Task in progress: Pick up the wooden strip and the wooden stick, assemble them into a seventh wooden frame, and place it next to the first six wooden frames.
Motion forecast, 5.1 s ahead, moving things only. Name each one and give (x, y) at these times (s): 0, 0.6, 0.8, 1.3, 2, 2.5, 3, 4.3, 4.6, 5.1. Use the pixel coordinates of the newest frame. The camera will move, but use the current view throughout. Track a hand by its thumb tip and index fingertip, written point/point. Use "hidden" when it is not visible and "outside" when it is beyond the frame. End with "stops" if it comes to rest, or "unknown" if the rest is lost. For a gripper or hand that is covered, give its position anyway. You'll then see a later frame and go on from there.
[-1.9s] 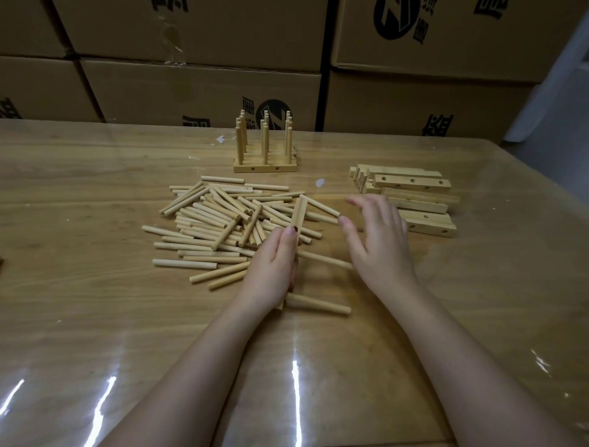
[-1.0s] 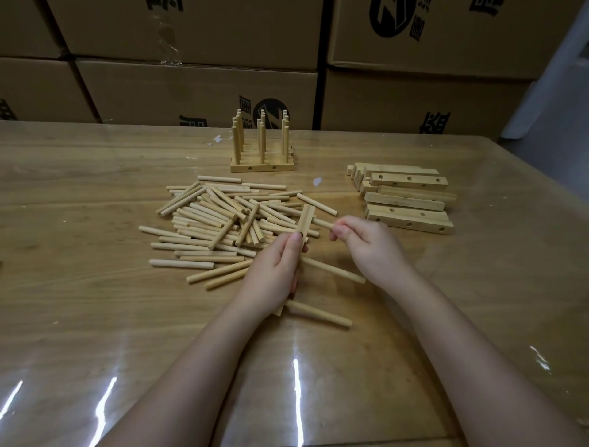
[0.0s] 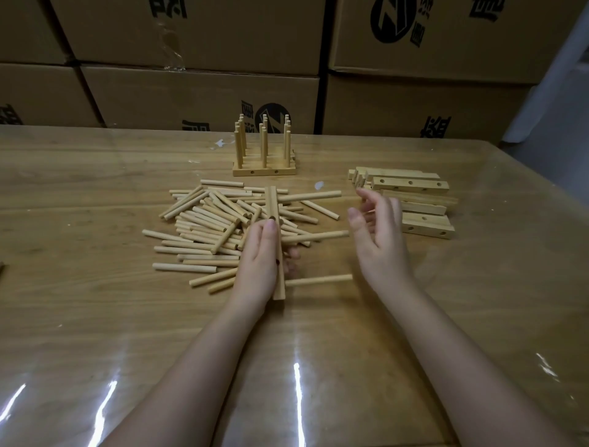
wooden frame with three pegs: (282, 241) (254, 229) (255, 226) (276, 224) (280, 224) (282, 178) (264, 168) stops
left hand: (270, 220)/(286, 229) (234, 222)/(257, 209) (236, 223)/(254, 211) (249, 222)/(256, 211) (259, 223)/(262, 212) (296, 245)/(293, 221) (304, 255)/(305, 228) stops
right hand: (353, 206)/(352, 189) (301, 245)/(310, 227) (287, 262)/(294, 243) (317, 240)/(321, 222) (320, 242)/(321, 230) (320, 196)/(321, 186) (298, 176)/(300, 168) (281, 174)/(298, 171) (280, 169)/(300, 167) (281, 167)/(299, 172)

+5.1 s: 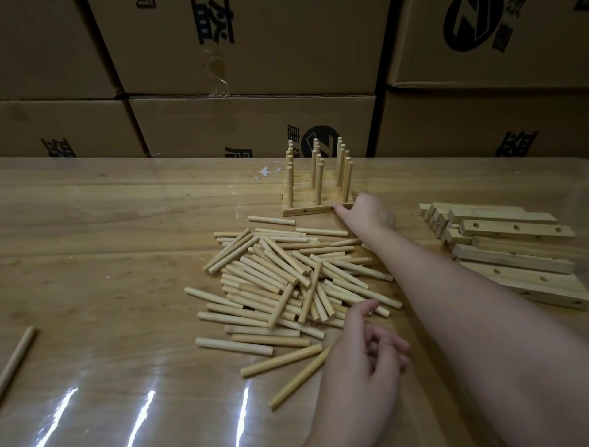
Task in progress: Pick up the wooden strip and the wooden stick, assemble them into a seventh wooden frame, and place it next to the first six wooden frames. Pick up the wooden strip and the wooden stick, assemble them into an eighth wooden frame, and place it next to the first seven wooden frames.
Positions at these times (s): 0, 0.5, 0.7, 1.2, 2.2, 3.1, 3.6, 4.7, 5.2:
wooden strip with holes: (516, 229) (516, 229) (516, 229) (516, 229) (525, 254) (407, 323) (359, 288) (356, 296) (349, 305)
left hand: (391, 341)/(393, 303) (390, 339)/(392, 307) (378, 336)/(387, 308) (380, 333)/(387, 306) (381, 333)/(383, 303) (409, 339)/(399, 317) (361, 307)/(369, 295) (364, 308)/(341, 268) (350, 298)/(352, 281)
right hand: (336, 201)/(356, 206) (349, 201)/(360, 199) (384, 228)/(384, 215) (486, 247)/(497, 208) (498, 272)/(516, 246) (382, 318)/(368, 286) (412, 292)/(412, 253) (423, 275)/(409, 290) (420, 272)/(411, 300)

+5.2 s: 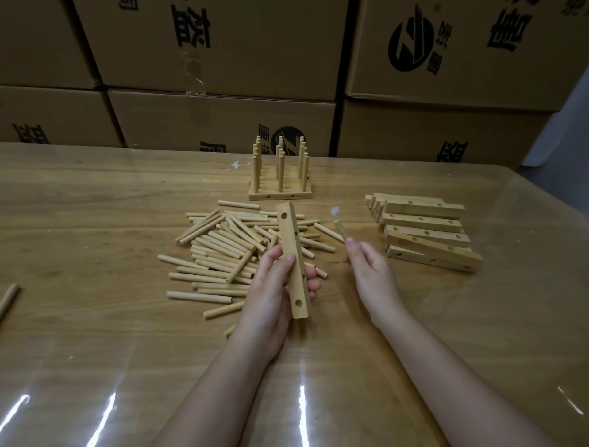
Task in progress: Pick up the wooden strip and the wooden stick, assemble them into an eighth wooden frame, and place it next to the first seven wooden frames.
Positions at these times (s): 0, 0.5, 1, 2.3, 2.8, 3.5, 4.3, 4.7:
wooden strip with holes: (293, 261) (290, 265) (287, 249) (306, 276) (309, 277) (313, 270) (316, 275) (317, 276)
round wooden stick: (346, 240) (344, 244) (346, 244) (345, 246) (346, 249) (352, 251) (356, 256) (358, 259)
left hand: (293, 255)/(296, 244) (289, 255)/(293, 246) (292, 255)/(297, 246) (306, 263)/(314, 237) (315, 264)/(319, 235) (317, 264)/(320, 236) (318, 267)/(322, 241) (325, 272)/(323, 240)
right hand: (349, 238)/(343, 261) (345, 245)/(338, 243) (347, 244)/(339, 244) (338, 245)/(331, 245) (335, 248)/(327, 241) (340, 250)/(337, 239) (344, 253)/(337, 247) (349, 251)/(336, 251)

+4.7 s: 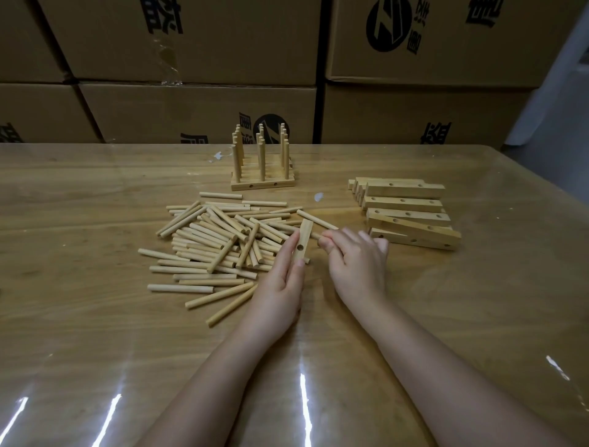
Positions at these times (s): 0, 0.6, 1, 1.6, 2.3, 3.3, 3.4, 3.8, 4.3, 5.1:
round wooden stick: (339, 242) (337, 242) (340, 247) (342, 253) (331, 246) (339, 254) (339, 254) (343, 250) (330, 242) (335, 250)
left hand: (305, 257)/(302, 226) (302, 256)/(300, 224) (302, 259)/(303, 228) (307, 262)/(308, 229) (290, 255)/(294, 231) (303, 262)/(303, 230) (304, 263)/(302, 231) (304, 268)/(303, 228) (290, 253)/(290, 219) (296, 259)/(302, 231)
right hand: (329, 235)/(317, 236) (325, 238)/(321, 239) (327, 244)/(321, 241) (326, 243)/(317, 245) (310, 243)/(313, 236) (319, 243)/(319, 251) (319, 243)/(320, 252) (320, 242)/(318, 257) (316, 239)/(316, 232) (322, 241)/(316, 243)

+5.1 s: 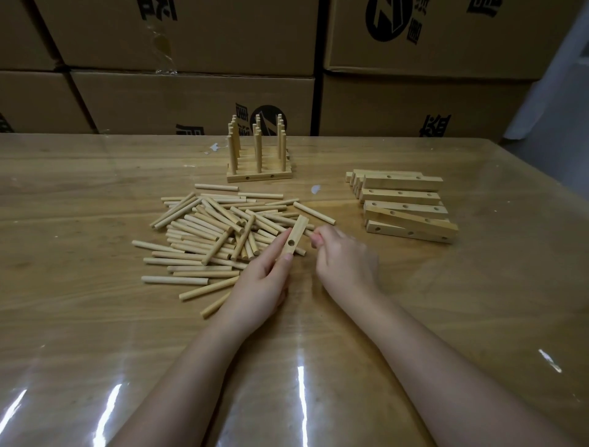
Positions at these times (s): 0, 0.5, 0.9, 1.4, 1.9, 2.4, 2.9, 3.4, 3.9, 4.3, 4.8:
wooden strip with holes: (287, 254) (285, 251) (259, 250) (248, 247) (250, 248) (248, 246) (257, 240) (265, 236) (265, 239) (265, 242) (268, 243)
round wooden stick: (331, 242) (330, 238) (297, 205) (277, 195) (280, 194) (274, 190) (288, 188) (305, 190) (306, 200) (304, 204) (309, 208)
round wooden stick: (315, 213) (315, 213) (315, 213) (312, 225) (313, 254) (307, 258) (299, 240) (297, 248) (300, 247) stops
left hand: (291, 251)/(298, 222) (290, 246)/(292, 217) (258, 240)/(263, 211) (247, 236)/(248, 210) (247, 236)/(254, 219) (244, 234)/(265, 234) (249, 227)/(270, 232) (260, 227)/(282, 244) (259, 232)/(274, 249) (261, 234)/(277, 251) (266, 235)/(278, 253)
right hand: (318, 233)/(312, 235) (312, 224)/(306, 224) (331, 224)/(326, 209) (319, 236)/(312, 227) (322, 240)/(304, 233) (300, 254)/(303, 251) (296, 242)/(288, 228) (288, 241)/(278, 236) (287, 243)/(286, 245) (288, 243)/(293, 247) (285, 240)/(288, 245)

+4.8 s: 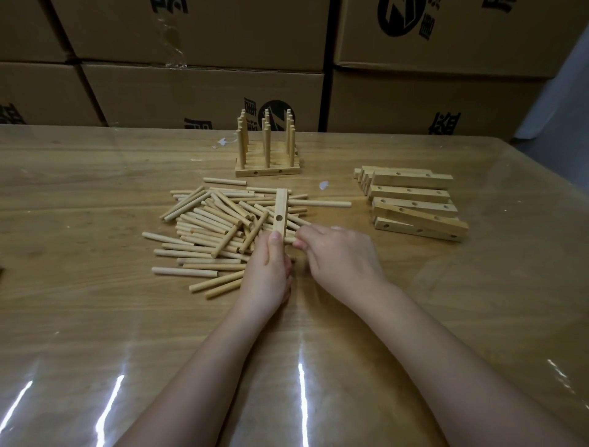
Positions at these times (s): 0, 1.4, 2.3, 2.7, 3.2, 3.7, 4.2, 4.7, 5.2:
wooden strip with holes: (278, 237) (282, 237) (260, 232) (265, 233) (262, 231) (248, 235) (233, 235) (241, 235) (244, 235)
round wooden stick: (319, 203) (325, 208) (293, 187) (301, 194) (297, 188) (257, 177) (234, 177) (248, 178) (253, 179)
round wooden stick: (315, 243) (318, 247) (299, 223) (301, 231) (300, 223) (270, 204) (249, 201) (263, 204) (268, 206)
round wooden stick: (285, 257) (285, 257) (285, 257) (285, 257) (285, 257) (282, 258) (297, 245) (315, 216) (310, 217)
left hand: (276, 229)/(288, 247) (283, 230)/(294, 248) (257, 224)/(272, 242) (265, 224)/(277, 244) (259, 224)/(275, 239) (237, 222)/(262, 225) (226, 223)/(247, 226) (232, 223)/(255, 226) (233, 222)/(258, 226)
right hand: (295, 234)/(298, 239) (305, 245)/(302, 249) (337, 207)/(324, 223) (326, 216)/(323, 238) (352, 200)/(337, 230) (285, 266)/(276, 258) (310, 238)/(296, 233) (307, 227)/(302, 238) (314, 224)/(302, 235)

